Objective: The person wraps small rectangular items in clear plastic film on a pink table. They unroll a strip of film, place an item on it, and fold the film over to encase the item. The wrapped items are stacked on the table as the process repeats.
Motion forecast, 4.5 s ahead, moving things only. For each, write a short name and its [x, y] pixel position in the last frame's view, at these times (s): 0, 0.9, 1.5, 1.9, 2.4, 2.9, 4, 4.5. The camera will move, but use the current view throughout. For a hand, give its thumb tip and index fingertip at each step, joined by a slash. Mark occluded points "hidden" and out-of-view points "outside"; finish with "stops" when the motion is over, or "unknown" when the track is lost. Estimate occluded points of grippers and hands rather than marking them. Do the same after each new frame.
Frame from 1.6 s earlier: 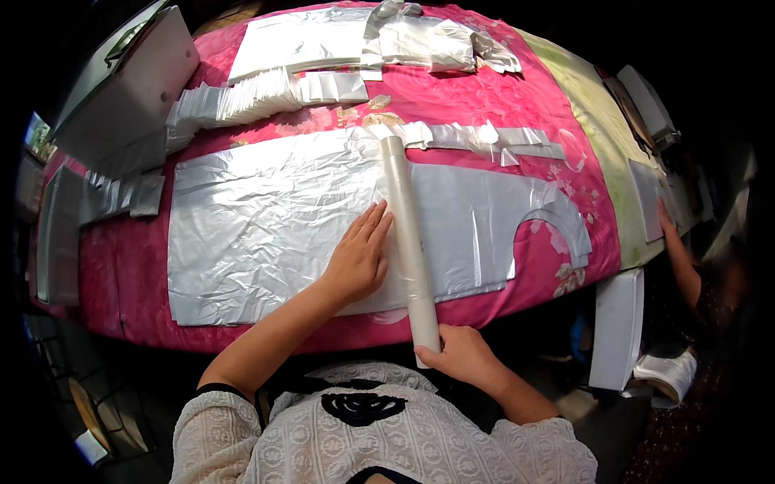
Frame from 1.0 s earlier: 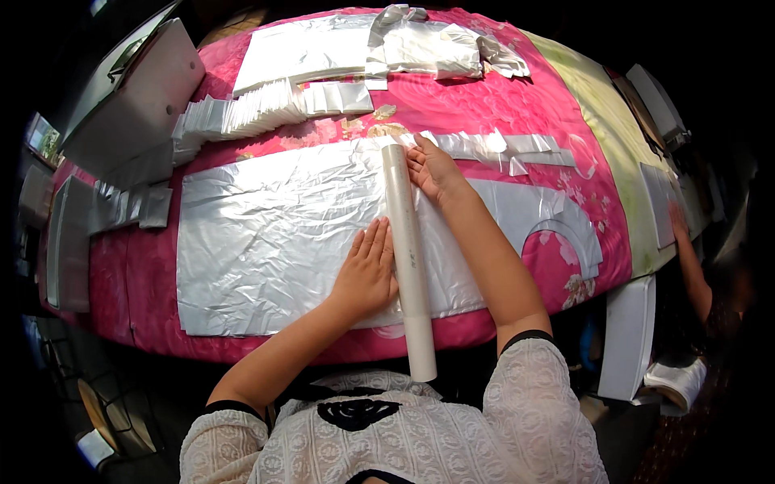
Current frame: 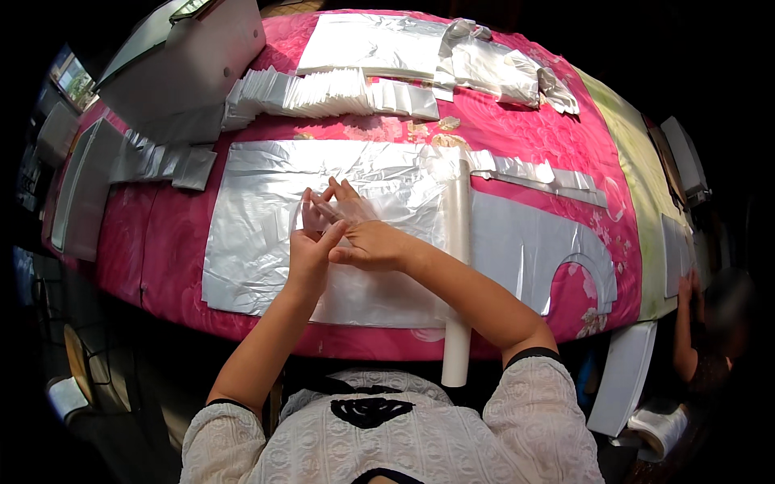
white plastic pipe: [458, 263] [458, 263] [333, 253] [249, 253] [247, 252] [369, 252] [353, 308] [357, 310]
thin translucent plastic apron: [345, 230] [355, 236] [331, 238] [250, 229] [251, 213] [386, 209] [385, 261] [422, 236]
left hand: [338, 220]/[323, 197] [273, 236]/[253, 204] [215, 268]/[197, 242] [232, 324]/[209, 297] [243, 364]/[265, 324] [346, 346]/[366, 321] [324, 378]/[325, 360] [300, 343]/[311, 308]
right hand: [325, 263]/[313, 192] [576, 219]/[567, 215] [299, 396]/[272, 359] [247, 281]/[235, 249] [229, 235]/[255, 205] [356, 227]/[365, 209] [447, 184]/[449, 192] [470, 173]/[469, 177]

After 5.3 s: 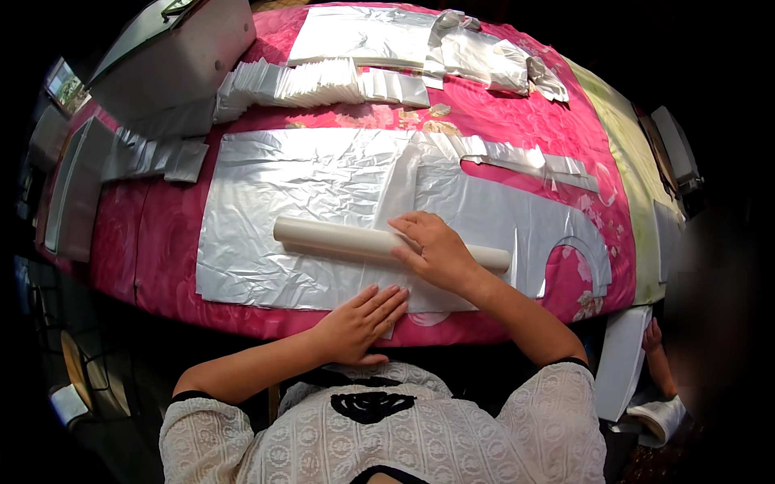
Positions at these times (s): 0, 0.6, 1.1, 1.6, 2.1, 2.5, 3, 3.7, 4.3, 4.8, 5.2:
white plastic pipe: [390, 246] [402, 275] [401, 165] stops
thin translucent plastic apron: [397, 218] [392, 241] [390, 244] [393, 259] [396, 243] [394, 231] [394, 230] [391, 272] [382, 240] [393, 241] [392, 243]
left hand: [389, 359]/[402, 303] [393, 350]/[410, 312] [382, 347]/[407, 321] [368, 340]/[391, 322] [379, 260]/[373, 235] [396, 296]/[388, 244] [376, 266]/[381, 254] [364, 303]/[385, 285] [370, 252]/[340, 209] [400, 271]/[387, 218] [411, 281]/[381, 216]
right hand: [402, 246]/[396, 215] [421, 289]/[403, 261] [410, 186]/[399, 157] [408, 298]/[391, 280] [408, 259]/[410, 262] [404, 254]/[412, 249] [410, 252]/[395, 229] [410, 291]/[399, 281] [390, 243]/[405, 259] [389, 240]/[404, 257] [396, 261]/[412, 263]

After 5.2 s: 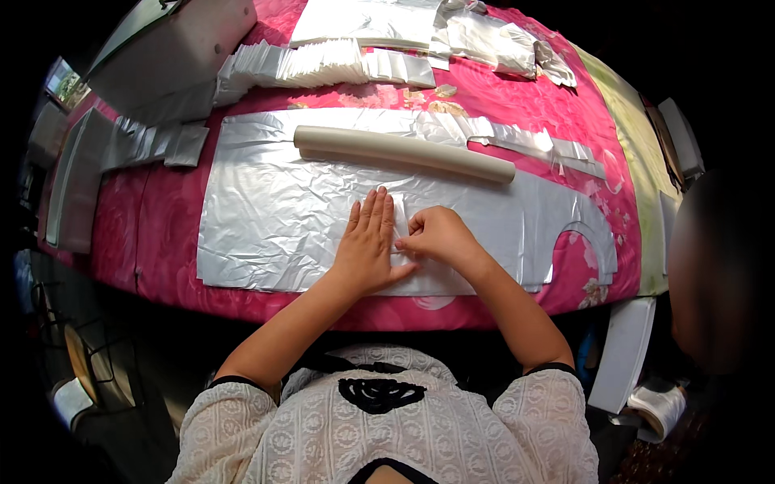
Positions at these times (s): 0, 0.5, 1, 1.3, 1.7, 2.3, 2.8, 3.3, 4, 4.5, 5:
white plastic pipe: [406, 151] [406, 151] [406, 151] [406, 151] [406, 151] [406, 151] [415, 168] [434, 221] [443, 228] stops
thin translucent plastic apron: [397, 224] [381, 220] [323, 302] [356, 271] [379, 241] [431, 72] stops
thin translucent plastic apron: [339, 203] [339, 203] [339, 203] [339, 203] [339, 203] [339, 203] [339, 203] [339, 203] [339, 203] [483, 219] [467, 218]
left hand: [415, 264]/[386, 197] [356, 299]/[363, 290] [320, 335]/[321, 330] [337, 283]/[342, 258] [355, 261]/[360, 250] [349, 269]/[354, 256] [359, 277]/[366, 257] [439, 258]/[438, 198] [449, 270]/[455, 216] [455, 271]/[457, 221] [455, 231]/[453, 224]
right hand: [400, 244]/[417, 246] [364, 233]/[365, 191] [320, 329]/[300, 276] [377, 275]/[356, 235] [406, 247]/[394, 214] [426, 78]/[442, 74] [469, 209]/[473, 176] [506, 227]/[512, 203] [558, 207]/[560, 201] [593, 225]/[596, 223] [458, 263]/[467, 246]

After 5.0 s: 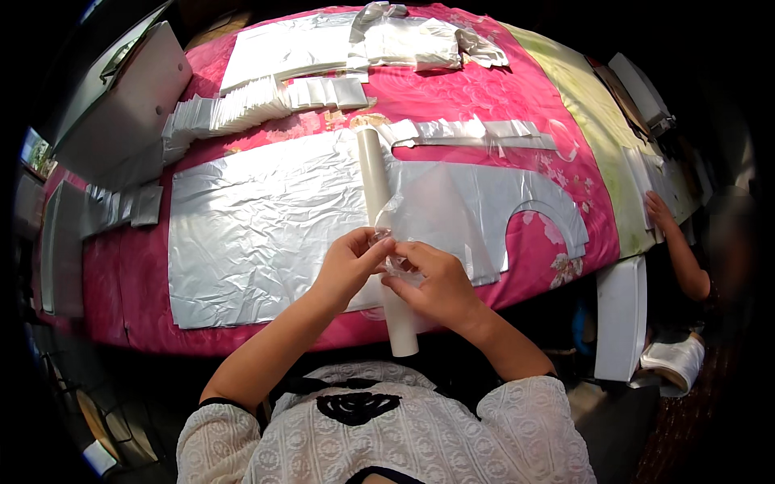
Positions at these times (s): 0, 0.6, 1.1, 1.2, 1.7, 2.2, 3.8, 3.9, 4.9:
white plastic pipe: [386, 236] [386, 236] [386, 236] [386, 240] [394, 242] [394, 242] [394, 243] [395, 242] [201, 265]
thin translucent plastic apron: [406, 224] [374, 250] [336, 242] [331, 242] [295, 235] [299, 232] [294, 230] [296, 229] [224, 233]
left hand: [386, 240]/[388, 234] [368, 256]/[365, 245] [340, 254]/[342, 260] [318, 256]/[319, 262] [197, 241]/[196, 229] [382, 259]/[374, 218] [388, 262]/[378, 219] [388, 262]/[378, 218] [230, 353]/[201, 330]
right hand: [394, 272]/[399, 254] [453, 242]/[451, 238] [451, 301]/[464, 295] [402, 341]/[423, 331] [405, 343]/[420, 340] [403, 328]/[427, 336] [383, 254]/[374, 219] [393, 255]/[385, 220] [191, 293]/[177, 271]

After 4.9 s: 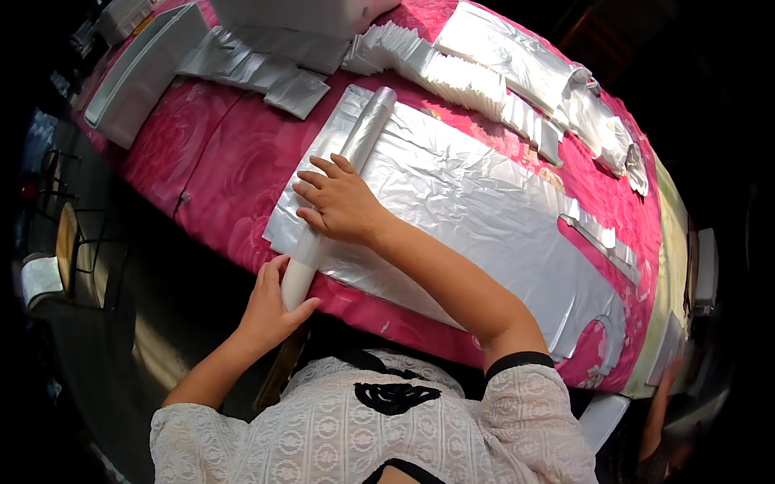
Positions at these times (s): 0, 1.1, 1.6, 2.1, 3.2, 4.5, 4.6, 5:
white plastic pipe: [333, 194] [460, 248] [439, 265] [416, 304] [487, 281] [493, 287] [502, 257] [521, 205]
thin translucent plastic apron: [346, 167] [485, 217] [464, 240] [440, 286] [487, 254] [486, 253] [478, 274] [479, 269]
left hand: [310, 299]/[287, 257] [436, 350]/[426, 329] [414, 305]/[408, 310] [388, 344]/[380, 340] [455, 322]/[485, 298] [443, 354]/[470, 328] [442, 352]/[469, 328] [434, 353]/[466, 335]
right hand: [303, 214]/[298, 181] [471, 218]/[465, 201] [451, 240]/[449, 227] [507, 226]/[503, 231] [535, 204]/[532, 207] [504, 302]/[506, 275] [510, 273]/[513, 246] [520, 227]/[529, 202]

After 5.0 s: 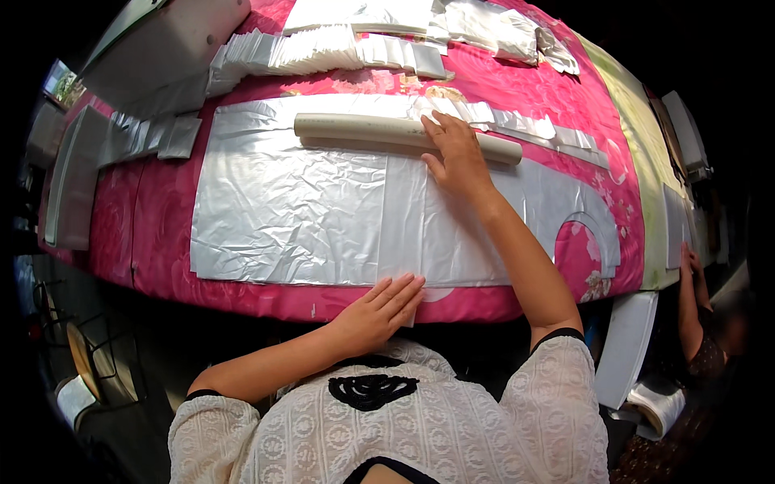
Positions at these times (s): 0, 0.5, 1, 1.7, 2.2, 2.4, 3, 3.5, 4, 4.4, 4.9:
thin translucent plastic apron: [402, 218] [402, 232] [402, 241] [408, 221] [407, 197] [408, 198] [406, 199] [409, 213] [401, 258] [399, 228] [398, 231]
left hand: [393, 322]/[416, 292] [371, 327]/[389, 313] [373, 283]/[395, 257] [382, 246]/[387, 217] [413, 265]/[401, 209] [416, 269]/[398, 210] [389, 246]/[395, 224] [390, 262]/[392, 250] [378, 288]/[395, 261] [384, 241]/[374, 210] [385, 243]/[361, 193]
right hand: [426, 156]/[421, 127] [427, 268]/[401, 247] [416, 265]/[403, 246] [421, 233]/[421, 232] [414, 218]/[423, 230] [420, 233]/[431, 223] [432, 214]/[413, 191] [428, 223]/[414, 210] [419, 271]/[408, 261] [414, 234]/[418, 247] [412, 238]/[421, 251]

